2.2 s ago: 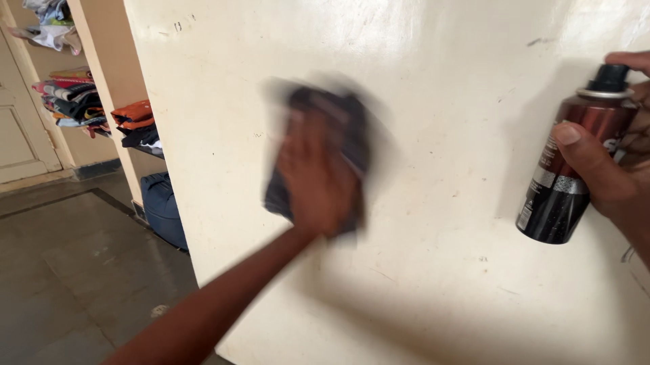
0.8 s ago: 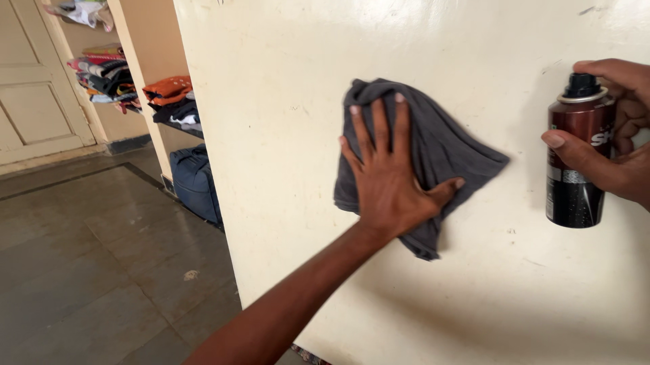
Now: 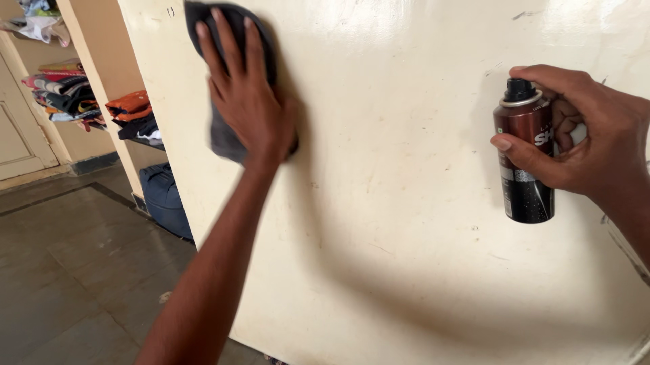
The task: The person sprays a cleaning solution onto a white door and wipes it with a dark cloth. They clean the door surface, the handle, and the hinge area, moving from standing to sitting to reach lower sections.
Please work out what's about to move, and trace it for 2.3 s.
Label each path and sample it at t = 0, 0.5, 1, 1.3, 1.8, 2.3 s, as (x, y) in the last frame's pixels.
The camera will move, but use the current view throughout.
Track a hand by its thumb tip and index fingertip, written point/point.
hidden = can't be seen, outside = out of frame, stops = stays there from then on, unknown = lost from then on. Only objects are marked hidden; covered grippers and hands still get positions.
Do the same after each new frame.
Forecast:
dark grey cloth: (242, 81) (325, 101) (352, 187) (221, 75) (325, 160) (301, 184)
maroon and black spray can: (526, 152) (546, 152) (531, 160) (537, 167) (532, 166) (528, 166)
left hand: (258, 87)/(245, 19) (352, 118)/(369, 75) (366, 208)/(406, 202) (233, 44)/(202, 4) (324, 199)/(363, 196) (322, 197)/(337, 168)
right hand: (499, 140)/(520, 79) (522, 139)/(535, 73) (494, 151)/(505, 85) (502, 155)/(506, 85) unknown

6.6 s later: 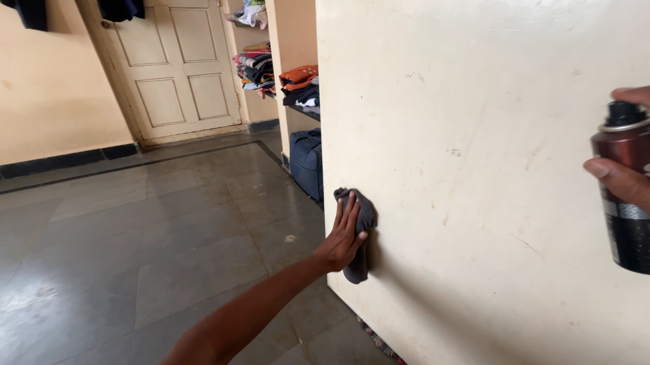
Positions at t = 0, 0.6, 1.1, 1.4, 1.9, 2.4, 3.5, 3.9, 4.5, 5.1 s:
dark grey cloth: (356, 231) (351, 175) (386, 278) (402, 262) (391, 269) (434, 297) (589, 204) (597, 252) (627, 218) outside
maroon and black spray can: (628, 191) (635, 187) (514, 240) (435, 275) (402, 295) (386, 313) (380, 309) (394, 275) (404, 290) (412, 303)
left hand: (368, 224)/(358, 192) (352, 153)/(333, 134) (368, 252)/(365, 223) (392, 240)/(414, 223) (407, 246)/(411, 238) (389, 256)/(430, 251) (392, 299)/(387, 275) (408, 270)/(396, 238) (417, 286)/(410, 262) (425, 304)/(418, 281)
right hand: (584, 164)/(609, 104) (594, 158)/(625, 95) unknown

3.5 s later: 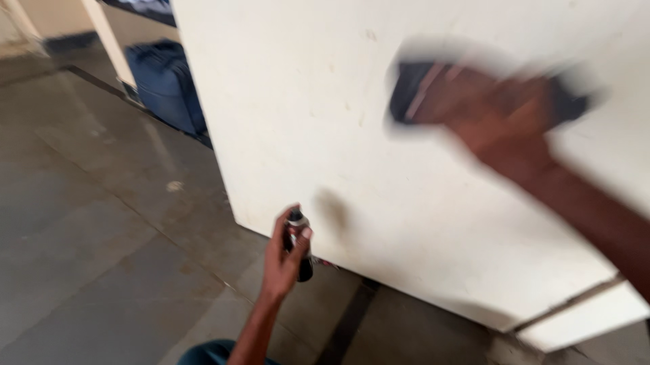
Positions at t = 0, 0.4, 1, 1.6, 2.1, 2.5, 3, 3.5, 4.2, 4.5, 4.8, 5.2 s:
dark grey cloth: (482, 93) (486, 139) (507, 102) (549, 134) (536, 167) (406, 254) (455, 161) (423, 208) (420, 214) (416, 218) (411, 235) (504, 115)
maroon and black spray can: (299, 245) (306, 206) (319, 218) (328, 228) (330, 232) (332, 236) (319, 227) (312, 227) (318, 226) (314, 225) (309, 222) (308, 221)
left hand: (309, 232)/(299, 208) (320, 197)/(301, 167) (331, 211)/(319, 188) (340, 226)/(330, 205) (342, 227)/(330, 204) (344, 231)/(327, 201) (323, 214)/(314, 190) (289, 194)/(308, 173) (300, 195)/(319, 179) (307, 196)/(305, 170) (291, 189)/(302, 169) (308, 194)/(305, 173)
right hand: (432, 152)/(401, 133) (473, 161)/(441, 144) (487, 130)/(469, 100) (523, 158)/(507, 130) (506, 191)/(516, 159) (401, 261)/(382, 242) (461, 168)/(436, 146) (428, 209)/(397, 198) (424, 217)/(393, 205) (418, 222)/(388, 212) (401, 240)/(378, 230) (459, 162)/(443, 132)

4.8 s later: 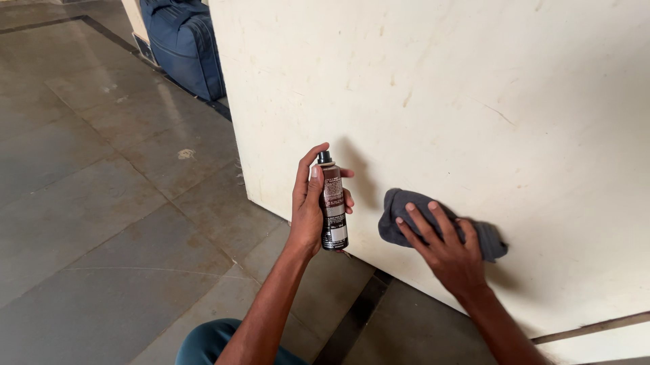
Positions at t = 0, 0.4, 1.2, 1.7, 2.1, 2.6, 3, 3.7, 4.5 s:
dark grey cloth: (437, 225) (575, 99) (515, 85) (572, 29) (402, 202) (450, 98) (465, 97) (442, 102) (441, 82)
maroon and black spray can: (331, 202) (331, 201) (326, 200) (319, 203) (318, 204) (320, 201) (312, 201) (301, 191) (286, 188)
left hand: (316, 165)/(328, 144) (334, 172)/(331, 148) (338, 178)/(326, 153) (326, 177)/(316, 155) (326, 177)/(316, 153) (323, 175)/(314, 153) (315, 175)/(305, 153) (305, 169)/(295, 145) (291, 166)/(279, 141)
right hand: (424, 230)/(402, 217) (507, 150)/(496, 115) (497, 117)/(472, 77) (544, 70)/(538, 22) (394, 207)/(365, 192) (428, 141)/(397, 112) (467, 115)/(426, 86) (445, 125)/(403, 96) (416, 124)/(406, 91)

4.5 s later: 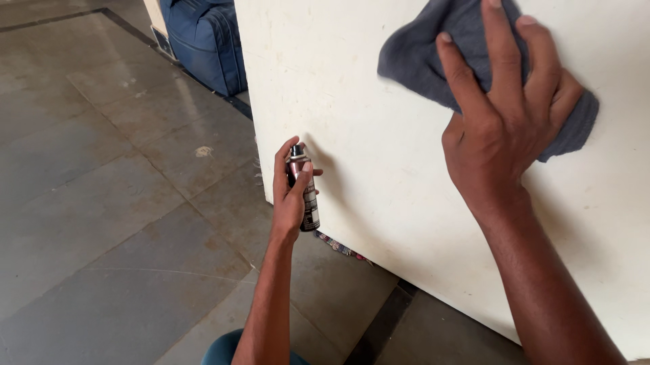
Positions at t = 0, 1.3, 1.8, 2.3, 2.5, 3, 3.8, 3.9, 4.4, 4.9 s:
dark grey cloth: (482, 73) (486, 139) (377, 184) (350, 185) (348, 137) (327, 150) (299, 104) (295, 61) (319, 189) (317, 202)
maroon and black spray can: (303, 189) (299, 179) (294, 182) (280, 176) (272, 175) (264, 172) (252, 171) (252, 173) (252, 177) (256, 175)
left hand: (308, 165)/(296, 138) (312, 167)/(287, 132) (303, 166)/(282, 131) (277, 158)/(255, 130) (270, 153)/(249, 126) (263, 150)/(237, 126) (253, 155)/(221, 134) (252, 155)/(220, 135) (254, 158)/(224, 134) (265, 159)/(244, 131)
right hand: (449, 121)/(442, 84) (482, 169)/(465, 141) (381, 188)/(343, 168) (347, 183)/(318, 166) (346, 147)/(314, 123) (323, 153)/(297, 135) (299, 127)/(272, 97) (292, 89)/(262, 55) (311, 193)/(294, 175) (305, 206)/(304, 194)

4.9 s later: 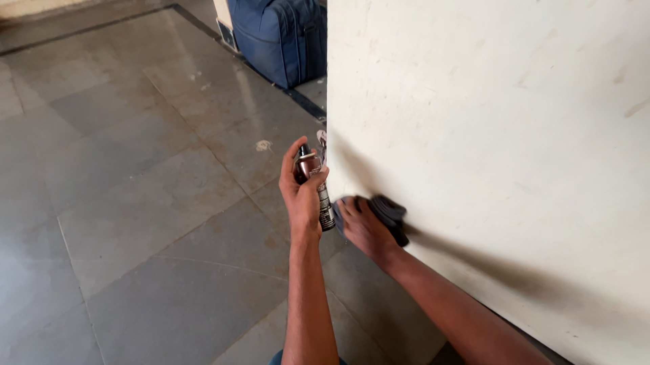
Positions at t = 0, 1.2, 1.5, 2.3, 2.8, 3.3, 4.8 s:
dark grey cloth: (373, 218) (518, 181) (458, 259) (495, 224) (461, 261) (491, 207) (571, 326)
maroon and black spray can: (317, 189) (355, 191) (351, 192) (360, 198) (383, 211) (385, 221) (504, 282)
left hand: (328, 172)/(307, 140) (363, 182)/(348, 137) (363, 178)/(349, 136) (368, 178)/(348, 138) (402, 207)/(395, 165) (404, 213)/(396, 170) (510, 293)/(520, 257)
right hand: (359, 221)/(359, 208) (525, 203)/(491, 170) (448, 257)/(420, 237) (498, 227)/(459, 202) (455, 264)/(425, 241) (491, 212)/(474, 189) (563, 332)/(544, 306)

